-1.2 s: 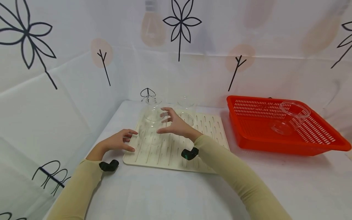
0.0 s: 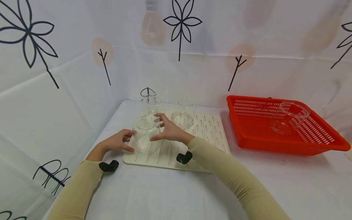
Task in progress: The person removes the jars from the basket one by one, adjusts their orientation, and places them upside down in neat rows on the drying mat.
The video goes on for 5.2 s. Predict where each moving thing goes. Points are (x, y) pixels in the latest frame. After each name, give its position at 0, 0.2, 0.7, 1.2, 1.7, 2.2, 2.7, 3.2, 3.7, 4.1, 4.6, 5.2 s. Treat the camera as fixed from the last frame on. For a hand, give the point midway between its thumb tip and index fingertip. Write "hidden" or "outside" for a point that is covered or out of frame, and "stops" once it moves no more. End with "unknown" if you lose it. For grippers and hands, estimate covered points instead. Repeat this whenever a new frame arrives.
right hand: (157, 126) (156, 127) (157, 126) (163, 119) (176, 111) (189, 104) (201, 100) (211, 97) (222, 94) (232, 92) (246, 89) (262, 88)

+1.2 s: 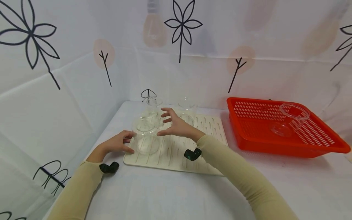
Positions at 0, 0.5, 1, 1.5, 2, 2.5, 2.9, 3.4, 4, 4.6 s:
right hand: (164, 120) (176, 113) (190, 105) (202, 101) (211, 98) (222, 96) (232, 93) (246, 91) (262, 90) (288, 93)

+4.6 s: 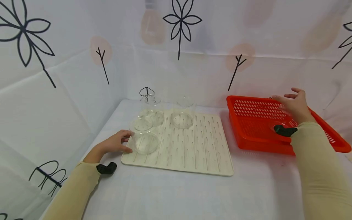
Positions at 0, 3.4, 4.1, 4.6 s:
clear plastic jar: (286, 119) (247, 108) (248, 101) (247, 97)
right hand: (289, 91) (258, 103) (258, 94) (254, 89)

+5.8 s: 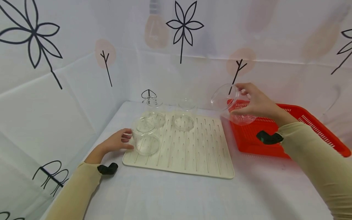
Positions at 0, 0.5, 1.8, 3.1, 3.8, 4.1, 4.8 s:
clear plastic jar: (234, 105) (230, 106) (215, 109) (204, 112) (204, 114) (204, 111) (203, 107)
left hand: (137, 139) (130, 119) (168, 113) (196, 109) (195, 112) (194, 112) (190, 112)
right hand: (238, 99) (235, 101) (218, 106) (205, 113) (209, 111) (216, 104) (220, 104)

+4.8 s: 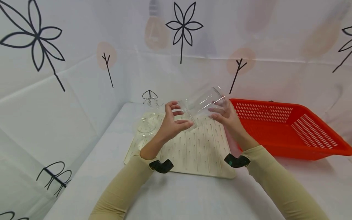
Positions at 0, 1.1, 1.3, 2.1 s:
clear plastic jar: (203, 106) (197, 108) (195, 112) (188, 127)
left hand: (190, 112) (166, 114) (152, 114) (136, 133)
right hand: (220, 104) (213, 103) (209, 107) (200, 119)

